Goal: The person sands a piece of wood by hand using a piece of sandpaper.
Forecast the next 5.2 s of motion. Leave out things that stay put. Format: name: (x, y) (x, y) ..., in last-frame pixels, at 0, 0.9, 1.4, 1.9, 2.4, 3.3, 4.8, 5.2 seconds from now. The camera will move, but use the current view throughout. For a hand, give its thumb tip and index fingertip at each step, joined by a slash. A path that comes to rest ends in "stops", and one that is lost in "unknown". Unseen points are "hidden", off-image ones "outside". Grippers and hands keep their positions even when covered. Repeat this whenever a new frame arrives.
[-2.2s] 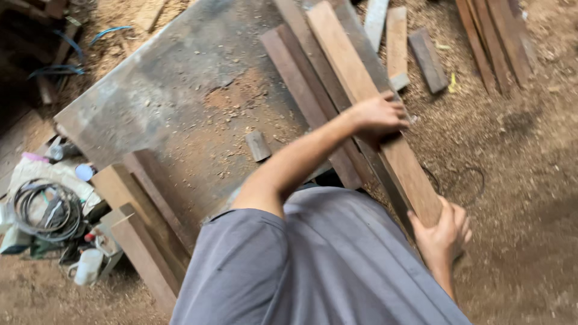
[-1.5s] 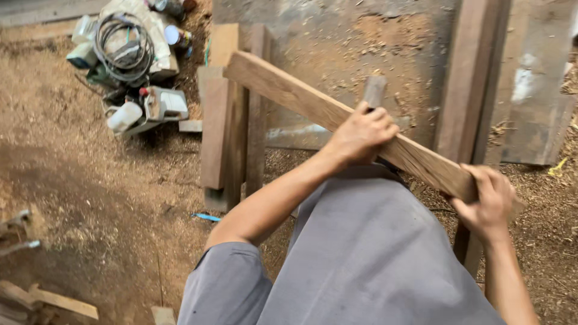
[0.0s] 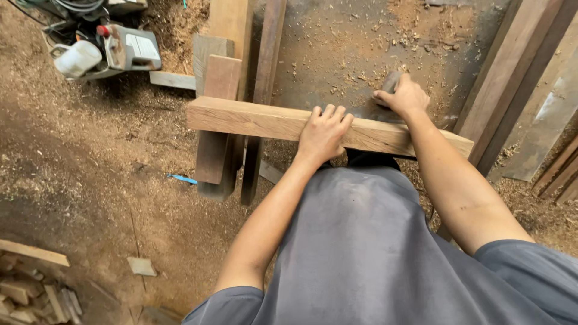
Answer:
light brown wooden beam: (330, 129) (339, 132) (344, 141) (342, 141) (341, 141) (342, 135) stops
dark piece of sandpaper: (390, 87) (393, 145) (388, 157) (390, 160) (381, 174) (400, 156) (392, 146) (398, 150)
left hand: (336, 142)/(346, 119) (330, 156)/(337, 118) (324, 151)/(337, 122) (325, 151)/(334, 124) (327, 151)/(334, 123) (342, 112)/(328, 113) (339, 112)/(327, 114) (337, 111)/(328, 115)
right hand: (377, 96)/(400, 87) (382, 152)/(392, 127) (384, 157)/(394, 139) (393, 158)/(399, 149) (392, 170)/(392, 153) (377, 152)/(396, 129) (388, 135)/(395, 120) (401, 138)/(410, 119)

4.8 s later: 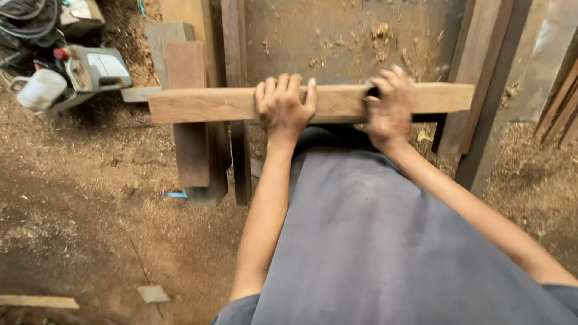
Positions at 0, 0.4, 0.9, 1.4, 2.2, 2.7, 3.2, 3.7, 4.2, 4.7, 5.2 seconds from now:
light brown wooden beam: (318, 101) (318, 102) (310, 110) (306, 113) (318, 111) (321, 111) (325, 107) (335, 111) (320, 97) (319, 98) (321, 89)
dark piece of sandpaper: (373, 98) (385, 100) (319, 99) (280, 106) (336, 99) (304, 107) (302, 115) (366, 106) (406, 88) (430, 90) (432, 80)
left hand: (311, 78)/(298, 84) (308, 76)/(299, 84) (289, 106)/(288, 98) (259, 86)/(258, 81) (262, 84)/(256, 86) (264, 83)/(257, 86) (278, 86)/(266, 77) (335, 129)/(346, 81) (342, 113)/(343, 83) (346, 113)/(345, 86) (347, 103)/(341, 77)
right hand: (368, 95)/(373, 77) (384, 96)/(389, 73) (315, 104)/(320, 81) (285, 112)/(290, 87) (333, 102)/(342, 76) (313, 112)/(319, 83) (306, 124)/(309, 99) (369, 109)/(375, 84) (399, 97)/(402, 77) (430, 88)/(428, 72) (423, 80)/(428, 59)

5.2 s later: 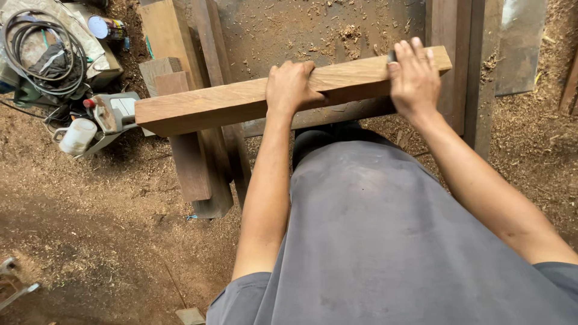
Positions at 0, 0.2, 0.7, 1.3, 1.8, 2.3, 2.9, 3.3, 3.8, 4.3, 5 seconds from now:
light brown wooden beam: (294, 89) (291, 91) (297, 88) (291, 89) (292, 99) (292, 102) (289, 102) (285, 106) (292, 105) (289, 108) (292, 100)
dark piece of sandpaper: (395, 60) (341, 70) (328, 78) (389, 54) (351, 91) (342, 95) (379, 90) (357, 95) (333, 100) (309, 95) (308, 84)
left hand: (321, 98)/(310, 75) (326, 91)/(310, 74) (324, 88)/(310, 72) (325, 96)/(307, 72) (318, 105)/(311, 83) (315, 104)/(312, 86) (314, 107)/(310, 87) (312, 120)/(301, 84) (280, 121)/(261, 91) (277, 116)/(257, 86) (270, 115)/(257, 80)
right hand: (384, 61)/(386, 40) (330, 86)/(329, 65) (331, 85)/(327, 78) (383, 64)/(380, 50) (354, 106)/(348, 81) (349, 102)/(346, 89) (380, 90)/(382, 86) (363, 94)/(364, 91) (335, 106)/(332, 92) (311, 107)/(310, 84) (302, 105)/(299, 83)

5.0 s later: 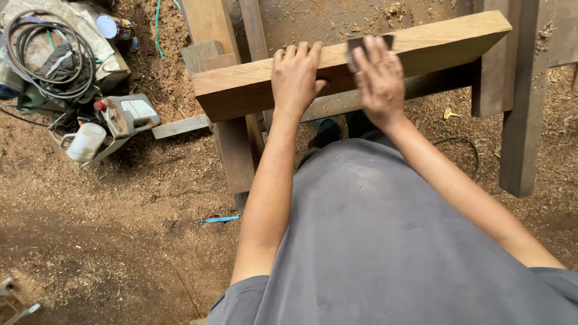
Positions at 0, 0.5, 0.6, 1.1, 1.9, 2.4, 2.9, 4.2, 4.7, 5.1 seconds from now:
light brown wooden beam: (350, 66) (350, 67) (349, 69) (354, 72) (344, 74) (344, 72) (343, 68) (344, 71) (361, 54) (361, 54)
dark piece of sandpaper: (368, 49) (364, 68) (366, 74) (320, 86) (295, 81) (345, 72) (346, 69) (352, 64) (428, 44) (475, 72)
left hand: (322, 86)/(316, 44) (322, 90)/(324, 51) (319, 87)/(325, 50) (296, 64)/(291, 47) (266, 60)/(270, 54) (282, 57)/(279, 50) (275, 54)/(269, 53) (295, 34)/(285, 37) (396, 52)/(406, 41) (440, 70)/(460, 58)
right hand: (360, 72)/(358, 48) (362, 87)/(372, 71) (363, 95)/(368, 58) (326, 101)/(318, 62) (299, 103)/(288, 57) (345, 92)/(337, 48) (351, 91)/(343, 34) (368, 77)/(351, 58) (448, 55)/(415, 10) (481, 111)/(455, 27)

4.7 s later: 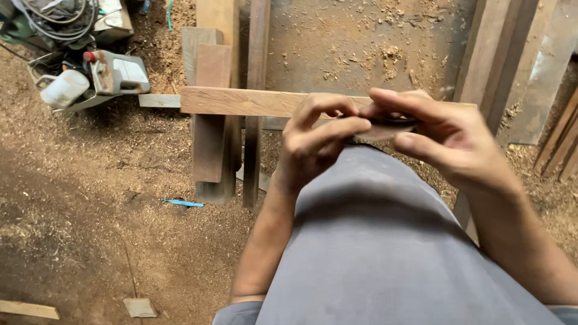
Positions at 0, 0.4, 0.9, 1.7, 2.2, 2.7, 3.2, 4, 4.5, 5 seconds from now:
light brown wooden beam: (329, 107) (329, 107) (338, 112) stops
dark piece of sandpaper: (384, 127) (410, 165) (454, 156) (361, 106) (368, 106) (354, 104) (358, 93) (348, 97) (382, 174) (352, 146)
left hand: (359, 124)/(366, 120) (386, 153)/(400, 151) (310, 88)/(299, 73) (305, 75)/(293, 78) (302, 75)/(291, 78) (301, 74)/(291, 77) (302, 74)/(291, 76) (303, 78)/(292, 81) stops
right hand: (396, 143)/(381, 96) (409, 197)/(403, 124) (473, 193)/(436, 128) (360, 122)/(362, 86) (360, 126)/(362, 72) (350, 125)/(343, 104) (368, 107)/(357, 104) (335, 120)/(355, 67) (418, 227)/(346, 121) (429, 161)/(326, 124)

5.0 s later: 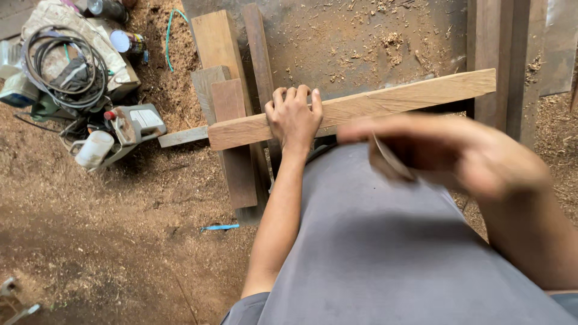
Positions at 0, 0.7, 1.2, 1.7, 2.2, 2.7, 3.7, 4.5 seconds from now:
dark piece of sandpaper: (394, 161) (349, 99) (494, 223) (329, 111) (341, 115) (316, 110) (332, 94) (331, 95)
left hand: (314, 91)/(305, 92) (305, 95)/(302, 88) (394, 164)/(384, 130) (282, 99)/(275, 104) (281, 95)/(277, 100) (280, 97)/(277, 102) (279, 88)/(275, 95) (278, 87)/(274, 97)
right hand: (483, 168)/(358, 140) (336, 117)/(337, 61) (575, 228)/(397, 160) (325, 127)/(313, 92) (336, 116)/(339, 98) (311, 126)/(313, 83) (324, 107)/(321, 70) (325, 106)/(323, 81)

